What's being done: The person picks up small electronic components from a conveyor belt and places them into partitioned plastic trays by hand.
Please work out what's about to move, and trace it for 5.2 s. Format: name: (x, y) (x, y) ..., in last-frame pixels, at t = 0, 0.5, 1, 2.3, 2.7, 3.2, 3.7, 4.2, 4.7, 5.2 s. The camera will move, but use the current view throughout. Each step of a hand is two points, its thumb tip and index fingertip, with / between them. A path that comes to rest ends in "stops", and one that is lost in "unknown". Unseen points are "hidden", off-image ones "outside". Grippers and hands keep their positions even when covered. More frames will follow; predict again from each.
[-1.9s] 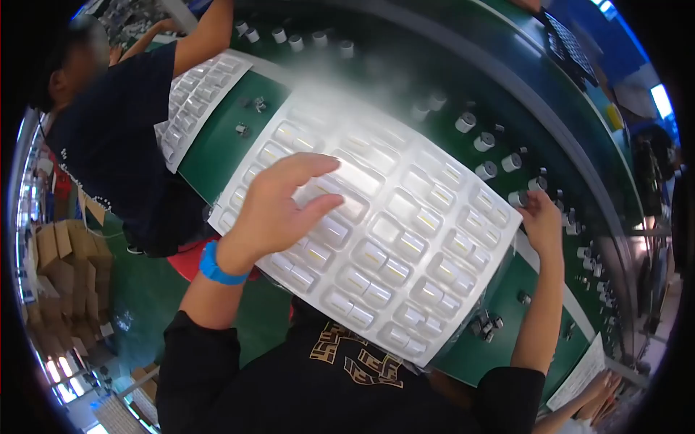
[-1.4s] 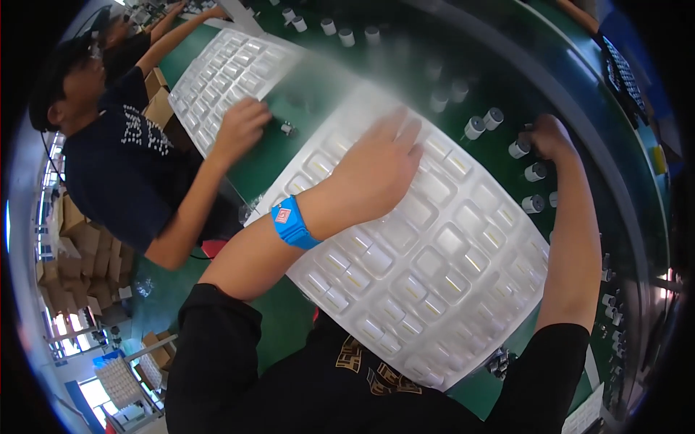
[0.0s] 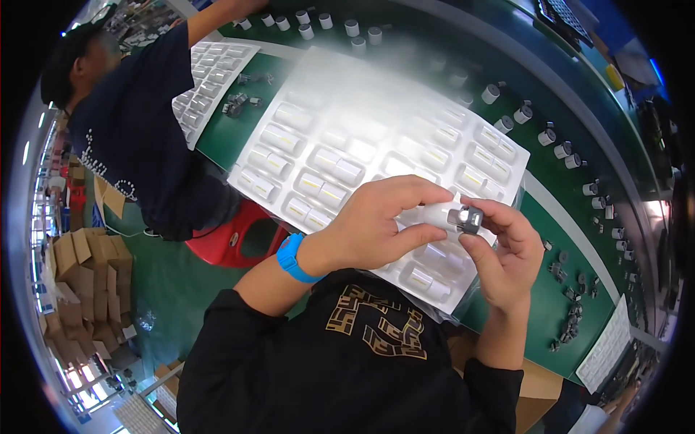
white cylindrical shell: (440, 216) (451, 216) (538, 156) hidden hidden hidden hidden hidden hidden hidden
grey plug component: (468, 219) (468, 216) (543, 153) hidden hidden hidden hidden hidden hidden hidden
white cylindrical shell: hidden hidden hidden (441, 206) (447, 215) (520, 164) hidden hidden hidden hidden
grey plug component: hidden hidden hidden (467, 208) (463, 217) (531, 166) hidden hidden hidden hidden
white cylindrical shell: hidden hidden hidden hidden hidden hidden hidden (399, 79) (432, 168) (443, 222)
grey plug component: hidden hidden hidden hidden hidden hidden hidden (537, 76) (520, 205) (462, 229)
left hand: (437, 237)/(448, 199) (444, 235)/(461, 197) (335, 117)/(338, 98) (438, 224)/(458, 183) (434, 224)/(462, 191) (478, 200)/(494, 152) (349, 137)/(345, 113) (391, 109)/(403, 87) (436, 190)/(441, 146) (441, 234)/(456, 201)
right hand: (461, 243)/(475, 202) (462, 238)/(470, 203) (547, 156)/(555, 137) (464, 230)/(481, 195) (460, 238)/(469, 205) (529, 181)/(537, 161) (523, 92)/(518, 69) (536, 78)/(538, 60) (515, 224)/(529, 195) (454, 247)/(471, 216)

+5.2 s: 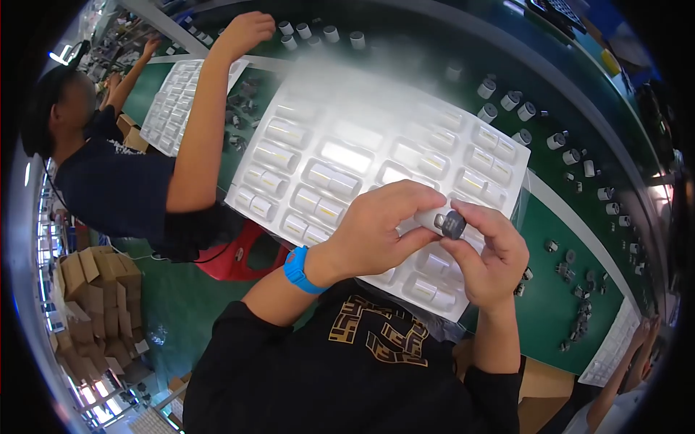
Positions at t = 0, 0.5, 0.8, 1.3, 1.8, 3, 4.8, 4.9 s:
white cylindrical shell: (431, 219) (447, 232) (515, 157) hidden hidden hidden hidden hidden
grey plug component: (452, 225) (459, 235) (526, 156) hidden hidden hidden hidden hidden
white cylinder with grey plug: hidden hidden hidden (542, 141) (537, 138) (514, 126) hidden hidden
left hand: (431, 231)/(442, 198) (439, 243)/(460, 214) (462, 207)/(471, 153) (320, 132)/(320, 101) (318, 138)/(319, 111) (330, 160)/(334, 131) (443, 256)/(468, 231) (443, 258)/(467, 231)
right hand: (446, 243)/(459, 211) (454, 253)/(466, 223) (522, 174)/(532, 154) (536, 106)/(536, 91) (535, 142)/(543, 139) (523, 135)/(515, 106) (464, 261)/(481, 238) (466, 262)/(482, 239)

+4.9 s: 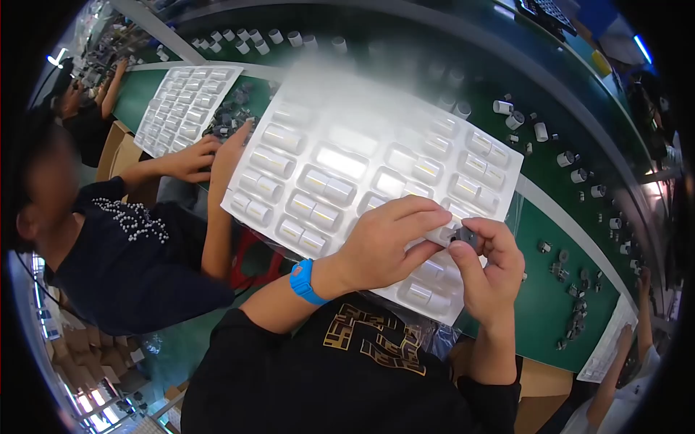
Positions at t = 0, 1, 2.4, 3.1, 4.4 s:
white cylindrical shell: (442, 232) (422, 257) hidden hidden hidden
grey plug component: (464, 238) (441, 263) hidden hidden hidden
white cylindrical shell: hidden hidden hidden (380, 184) (539, 177)
grey plug component: hidden hidden hidden (505, 256) (546, 174)
left hand: (428, 247)/(447, 217) (422, 271)/(439, 240) (312, 136)/(320, 109) (387, 203)/(389, 167) (379, 218)/(382, 178)
right hand: (450, 249)/(464, 225) (438, 280)/(451, 253) (470, 68)/(474, 54) (496, 275)/(517, 240) (545, 181)/(551, 163)

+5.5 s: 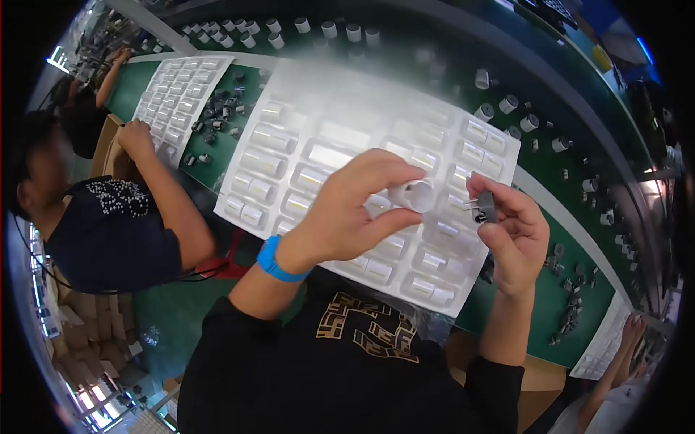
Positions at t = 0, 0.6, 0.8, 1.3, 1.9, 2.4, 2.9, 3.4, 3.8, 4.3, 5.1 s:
white cylindrical shell: (413, 195) (415, 230) (420, 239) (430, 258) (545, 168) hidden hidden hidden hidden hidden hidden
grey plug component: (483, 206) (438, 234) (437, 241) (445, 259) (550, 164) hidden hidden hidden hidden hidden hidden
white cylindrical shell: hidden hidden hidden hidden hidden (285, 120) (344, 173) (448, 241) (434, 244) (433, 265) (551, 178)
grey plug component: hidden hidden hidden hidden hidden (446, 79) (465, 100) (490, 247) (474, 265) (457, 270) (559, 177)
left hand: (409, 216)/(419, 172) (418, 248)/(436, 212) (415, 254)/(435, 220) (427, 272)/(450, 238) (296, 176)/(287, 144) (282, 152)/(292, 129) (344, 189)/(341, 150) (443, 258)/(457, 223) (425, 258)/(437, 226) (432, 274)/(446, 252) (400, 214)/(412, 166)
right hand: (480, 226)/(494, 176) (442, 251)/(456, 217) (441, 256)/(445, 227) (446, 272)/(452, 244) (551, 159)/(561, 134) (449, 93)/(448, 76) (464, 118)/(463, 90) (472, 267)/(501, 226) (449, 283)/(485, 248) (441, 294)/(471, 260) (553, 183)/(564, 175)

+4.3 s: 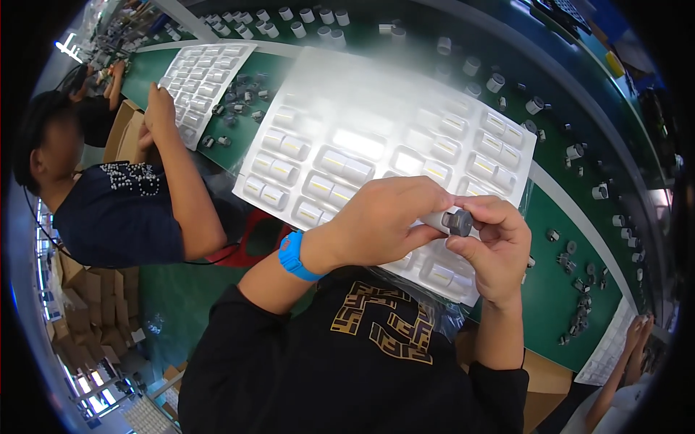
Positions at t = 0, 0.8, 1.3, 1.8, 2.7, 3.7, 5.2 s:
white cylindrical shell: (437, 219) (547, 155) hidden hidden hidden hidden hidden
grey plug component: (458, 222) (555, 153) hidden hidden hidden hidden hidden
white cylindrical shell: hidden hidden hidden hidden (449, 219) (561, 174) hidden
grey plug component: hidden hidden (447, 39) (509, 62) (471, 225) (567, 171) hidden
left hand: (437, 231)/(446, 204) (404, 179)/(411, 135) (335, 162)/(329, 132) (312, 95)/(308, 80) (448, 235)/(465, 201) (389, 157)/(386, 115) (454, 245)/(473, 207)
right hand: (447, 248)/(470, 211) (550, 159)/(560, 151) (449, 45)/(452, 38) (505, 52)/(502, 48) (465, 244)/(484, 209) (569, 174)/(577, 164) (478, 255)/(497, 220)

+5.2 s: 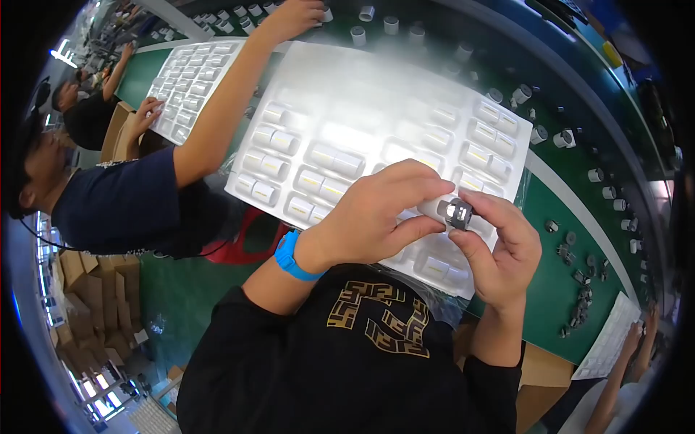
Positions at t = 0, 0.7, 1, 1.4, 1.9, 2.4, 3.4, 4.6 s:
white cylindrical shell: (434, 208) (553, 147) (573, 166) hidden hidden hidden hidden hidden
grey plug component: (458, 213) (565, 150) (582, 165) hidden hidden hidden hidden hidden
white cylindrical shell: hidden hidden hidden hidden (358, 131) (443, 210) (583, 185) hidden
grey plug component: hidden hidden hidden (480, 52) (512, 84) (468, 215) (595, 186) hidden
left hand: (431, 224)/(445, 185) (414, 196)/(423, 148) (271, 108)/(278, 91) (271, 128)/(281, 104) (364, 154)/(360, 116) (439, 225)/(458, 190) (264, 126)/(259, 106) (478, 230)/(489, 192)
right hand: (455, 232)/(469, 196) (560, 166)/(568, 151) (576, 164)/(583, 151) (487, 54)/(479, 41) (504, 97)/(510, 71) (456, 238)/(478, 201) (588, 181)/(600, 174) (529, 231)/(553, 197)

